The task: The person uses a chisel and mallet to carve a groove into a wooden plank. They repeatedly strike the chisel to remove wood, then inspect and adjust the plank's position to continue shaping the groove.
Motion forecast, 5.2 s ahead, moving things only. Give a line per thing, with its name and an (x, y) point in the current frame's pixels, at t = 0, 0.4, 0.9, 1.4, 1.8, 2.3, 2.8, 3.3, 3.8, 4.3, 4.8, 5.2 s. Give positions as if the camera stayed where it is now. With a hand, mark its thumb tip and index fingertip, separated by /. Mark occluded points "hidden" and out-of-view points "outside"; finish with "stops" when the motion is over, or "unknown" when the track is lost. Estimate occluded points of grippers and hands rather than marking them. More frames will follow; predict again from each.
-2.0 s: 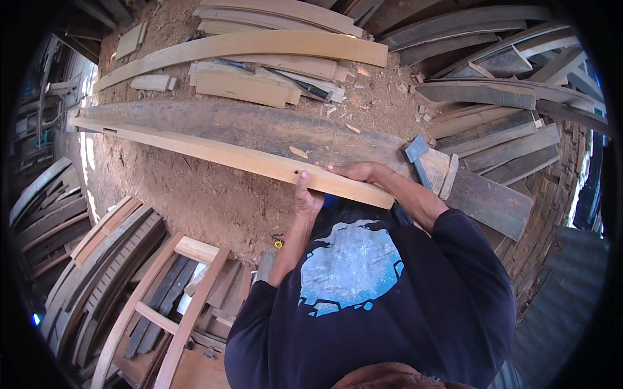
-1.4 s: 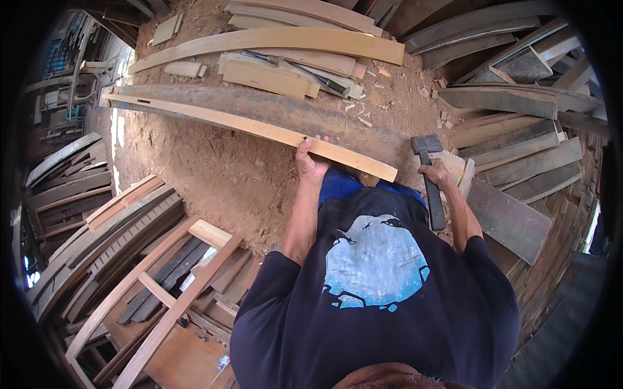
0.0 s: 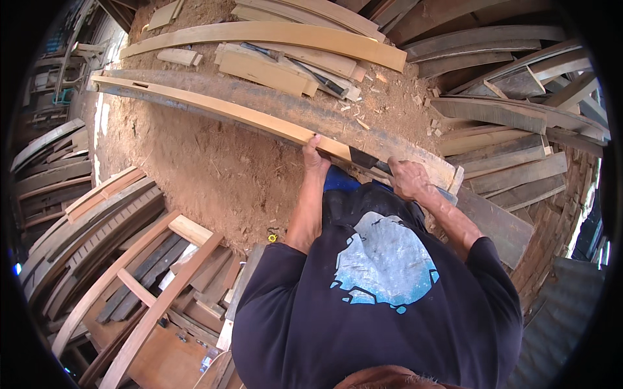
long grooved wooden plank: (245, 115) (211, 121) (194, 140) (203, 128) (207, 125) (233, 107) (241, 93) (259, 105) (259, 99) (284, 120) stops
dark square-headed mallet: (370, 160) (384, 146) (402, 150) (404, 149) (404, 149) (404, 149) (404, 149) (404, 149) (405, 149) (406, 153) (402, 151) (402, 147)
chisel with dark handle: (321, 78) (321, 78) (321, 78) (321, 78) (321, 78) (321, 78) (321, 78) (321, 78) (321, 78) (321, 78) (333, 89) (349, 58)
left hand: (317, 139)/(316, 136) (314, 149)/(314, 141) (276, 162)/(302, 135) (286, 137)/(296, 129) (285, 141)/(301, 131) (275, 125)/(257, 136) (291, 111)/(266, 118) (289, 111)/(255, 113) (307, 137)/(314, 126) (329, 108)/(330, 89) (328, 90)/(338, 83) (371, 67)/(362, 60)
right hand: (389, 180)/(394, 167) (396, 177)/(400, 168) (403, 161)/(409, 149) (396, 179)/(396, 169) (392, 190)/(397, 178) (370, 180)/(374, 166) (376, 155)/(380, 143) (414, 177)/(420, 169) (416, 174)/(420, 166) (415, 178)/(420, 168) (414, 176)/(417, 170) (405, 173)/(410, 164)

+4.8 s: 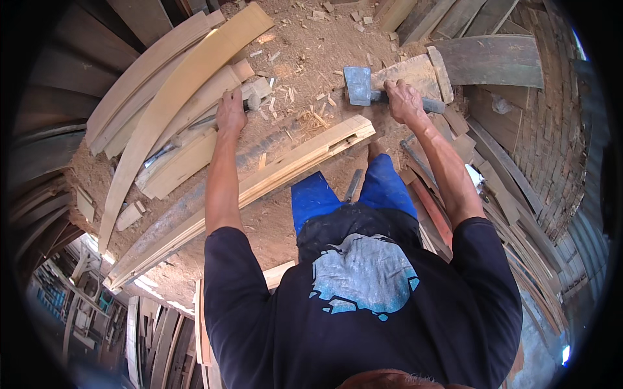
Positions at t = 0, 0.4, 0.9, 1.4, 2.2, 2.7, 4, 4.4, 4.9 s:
dark square-headed mallet: (361, 88) (356, 82) (381, 54) (519, 155) (475, 108) (484, 90) (197, 212) (167, 191) (156, 191)
chisel with dark handle: (243, 105) (210, 127) (307, 176) (331, 173) (376, 141) (352, 159) (244, 220) (200, 192) (175, 202)
left hand: (241, 109)/(240, 94) (238, 101)/(221, 104) (309, 150)/(298, 154) (345, 150)/(333, 150) (416, 124)/(417, 103) (360, 139)/(347, 148) (276, 265)/(256, 269) (267, 263)/(253, 264) (195, 269)/(186, 271)
right hand: (395, 99)/(392, 89) (385, 103)/(380, 88) (426, 123)/(417, 97) (475, 213)/(482, 185) (466, 185)/(464, 148) (464, 145)/(464, 126) (229, 220)/(220, 204) (185, 192)/(179, 178) (160, 186)/(158, 181)

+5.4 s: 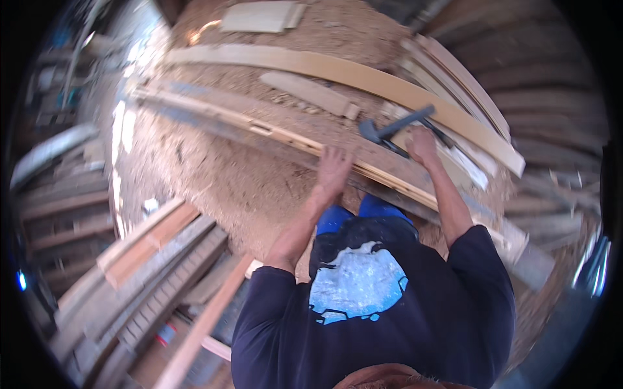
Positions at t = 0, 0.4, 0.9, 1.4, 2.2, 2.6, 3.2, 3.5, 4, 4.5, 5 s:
long grooved wooden plank: (316, 148) (359, 157) (394, 159) (400, 154) (396, 148) (392, 151) (367, 151) (362, 153) (326, 142) (326, 142) (288, 141)
left hand: (347, 171)/(351, 152) (339, 161)/(345, 147) (401, 185)/(413, 166) (398, 178)/(406, 164) (398, 174)/(401, 160) (396, 177)/(404, 158) (401, 184)/(407, 171) (404, 186)/(412, 174) (385, 238)/(383, 238) (373, 215)/(366, 226) (286, 127)/(271, 141)
right hand: (411, 142)/(411, 133) (410, 243)/(411, 242) (392, 277)/(390, 277) (411, 298)/(408, 298) (410, 299)/(407, 298) (419, 292)/(416, 292) (425, 273)/(423, 274) (432, 262)/(430, 263) (387, 244)/(385, 250) (374, 223)/(378, 230) (366, 116)/(368, 108)

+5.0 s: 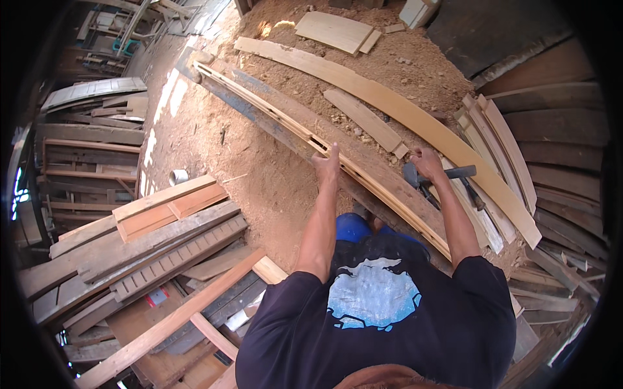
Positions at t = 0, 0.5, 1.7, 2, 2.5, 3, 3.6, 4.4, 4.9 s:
short wooden board with tenons: (366, 122) (361, 118) (359, 104) (325, 108) (309, 111) (312, 84) (294, 99) (346, 126) (346, 130)
left hand: (339, 147)/(321, 155) (341, 159)/(318, 158) (347, 153)/(349, 156) (330, 102)/(340, 99) (311, 92)/(335, 104) (324, 134)/(333, 107) (319, 141)/(327, 127) (322, 145)/(327, 136) (323, 146)/(328, 138)
right hand: (413, 160)/(417, 152) (387, 155)/(395, 129) (373, 172)/(397, 142) (342, 162)/(365, 131) (307, 122)/(310, 94) (316, 66)/(323, 61) (282, 109)/(296, 89) (331, 157)/(343, 143) (333, 156)/(342, 143)

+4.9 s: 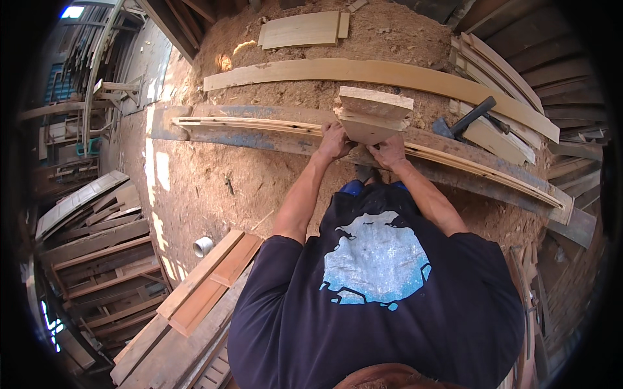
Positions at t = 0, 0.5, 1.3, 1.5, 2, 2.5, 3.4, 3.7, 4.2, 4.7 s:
long grooved wooden plank: (370, 139) (372, 142) (373, 157) (371, 156) (362, 147) (364, 146) (361, 143) (361, 143) (361, 143) (367, 143)
short wooden board with tenons: (372, 117) (364, 123) (334, 187) (340, 191) (344, 185) (334, 197) (380, 86) (380, 87) (343, 25) (359, 101)
left hand: (355, 143)/(357, 134) (355, 146)/(357, 131) (378, 152)/(341, 131) (375, 152)/(334, 137) (375, 154)/(322, 140) (370, 158)/(332, 139) (343, 158)/(349, 146) (338, 158)/(350, 143) (358, 156)/(359, 154) (390, 146)/(372, 143)
right hand: (369, 149)/(372, 132) (370, 150)/(375, 132) (368, 158)/(363, 139) (371, 160)/(361, 142) (370, 156)/(362, 143) (369, 154)/(362, 144) (370, 147)/(365, 139) (371, 148)/(365, 138) (375, 114)/(368, 103) (391, 107)/(392, 100)

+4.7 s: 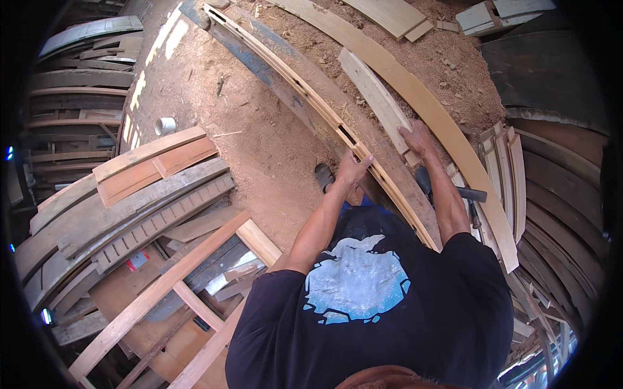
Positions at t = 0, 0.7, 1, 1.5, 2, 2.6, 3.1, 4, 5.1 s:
long grooved wooden plank: (352, 141) (357, 148) (356, 151) (354, 160) (348, 150) (353, 146) (355, 142) (342, 149) (342, 149)
dark square-headed mallet: (424, 181) (424, 181) (419, 184) (429, 184) (462, 201) (457, 183) (435, 153) (395, 127) (502, 131)
chisel with dark handle: (435, 204) (435, 204) (429, 194) (438, 194) (435, 199) stops
chisel with worn wooden handle: (475, 218) (475, 218) (475, 218) (475, 218) (470, 218) (464, 217) (429, 193) (407, 183) (319, 109)
left hand: (372, 157)/(359, 142) (363, 158)/(357, 152) (357, 158)/(350, 153) (351, 159)/(343, 153) (356, 161)/(351, 155) (364, 162)/(355, 152) (393, 191)/(397, 187) (400, 183)/(417, 167) (341, 99)/(329, 97)
right hand: (399, 128)/(405, 123) (451, 191)/(454, 183) (434, 198)/(437, 190) (440, 203)/(443, 196) (468, 212)/(472, 204) (460, 203)/(466, 195) (430, 175)/(432, 177) (401, 145)/(393, 145) (441, 170)/(441, 135)

